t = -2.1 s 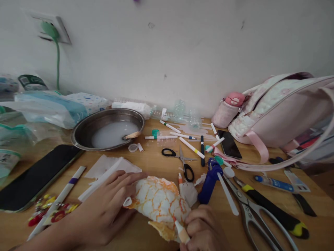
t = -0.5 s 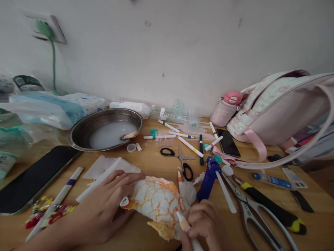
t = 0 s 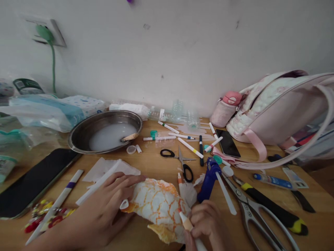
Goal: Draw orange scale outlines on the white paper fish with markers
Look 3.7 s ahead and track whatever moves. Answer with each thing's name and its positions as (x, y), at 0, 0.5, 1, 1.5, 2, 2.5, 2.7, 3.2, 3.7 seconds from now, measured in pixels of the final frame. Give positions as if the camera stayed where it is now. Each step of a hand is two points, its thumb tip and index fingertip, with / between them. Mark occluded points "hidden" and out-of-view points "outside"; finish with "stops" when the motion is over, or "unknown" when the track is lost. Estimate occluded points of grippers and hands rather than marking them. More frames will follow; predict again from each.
white marker with pale orange band: (191, 231) (185, 231) (184, 233) (186, 231) (188, 230) (190, 230) (191, 229) (187, 231) (183, 234)
right hand: (193, 221)/(194, 239) (185, 227)/(188, 247) (187, 227)/(187, 248) (190, 224)/(189, 243) (191, 222)/(190, 241) (194, 220)/(192, 238) (193, 220)/(191, 238) (189, 223)/(188, 240) (184, 226)/(184, 245)

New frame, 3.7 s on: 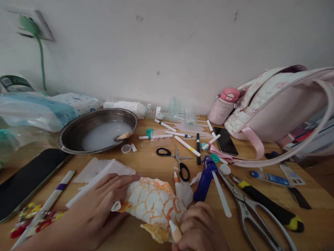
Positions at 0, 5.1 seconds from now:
white marker with pale orange band: (177, 236) (176, 245)
left hand: (122, 199)/(129, 200) (119, 202)/(131, 192)
right hand: (179, 228)/(178, 247) (179, 250)/outside

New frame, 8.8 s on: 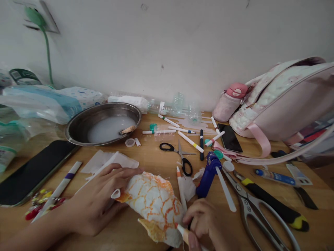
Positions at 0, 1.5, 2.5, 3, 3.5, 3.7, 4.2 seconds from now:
white paper fish with orange scales: (151, 202) (151, 202) (151, 205) (150, 207) (149, 209) stops
white marker with pale orange band: (190, 238) (199, 235) (201, 239) (205, 239) (204, 239) (203, 239) (206, 240)
left hand: (121, 191)/(131, 189) (121, 192)/(131, 190) (123, 193)/(126, 196) (122, 194)/(126, 197) (117, 197)/(121, 202) (116, 196)/(121, 203) (112, 199)/(123, 202)
right hand: (191, 227)/(194, 242) (193, 220)/(198, 235) (193, 220)/(198, 237) (191, 215)/(198, 236) unknown

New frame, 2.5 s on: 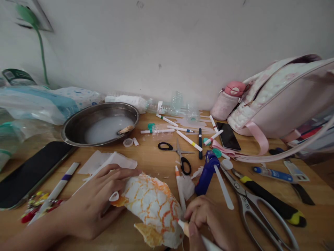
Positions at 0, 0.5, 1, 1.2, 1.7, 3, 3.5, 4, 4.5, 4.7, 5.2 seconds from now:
white paper fish with orange scales: (149, 204) (149, 206) (148, 209) (148, 209) (147, 211) (147, 214) stops
white marker with pale orange band: (199, 238) (204, 237) (202, 237) (202, 238) (204, 239) (203, 239) (200, 244) (200, 242) (210, 239) (210, 239) (214, 239)
left hand: (121, 193)/(125, 196) (120, 195)/(124, 198) (115, 197)/(119, 203) (114, 196)/(119, 203) (111, 199)/(121, 202) (110, 201)/(123, 206) (110, 199)/(121, 206) (112, 198)/(121, 205) (111, 199)/(121, 206) stops

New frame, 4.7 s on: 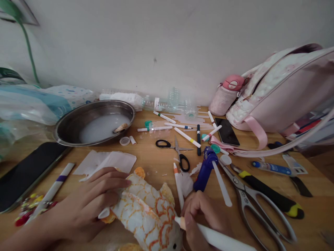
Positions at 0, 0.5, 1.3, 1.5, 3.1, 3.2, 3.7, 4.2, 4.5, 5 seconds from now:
white marker with pale orange band: (209, 236) (213, 235) (213, 235) (209, 237) (202, 240) (202, 238) (198, 239) (196, 242) (195, 242) (193, 244)
right hand: (185, 213)/(191, 226) (187, 213)/(194, 224) (185, 212)/(193, 225) (183, 212)/(193, 227) (185, 218)/(191, 232) (186, 218)/(192, 233) (183, 223)/(190, 234) (182, 224)/(190, 239) (183, 224)/(192, 239) (184, 226)/(192, 243)

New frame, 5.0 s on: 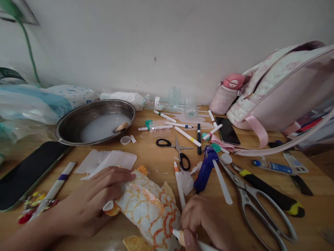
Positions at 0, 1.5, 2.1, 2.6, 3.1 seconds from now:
left hand: (111, 195)/(120, 202) (117, 189)/(123, 197) stops

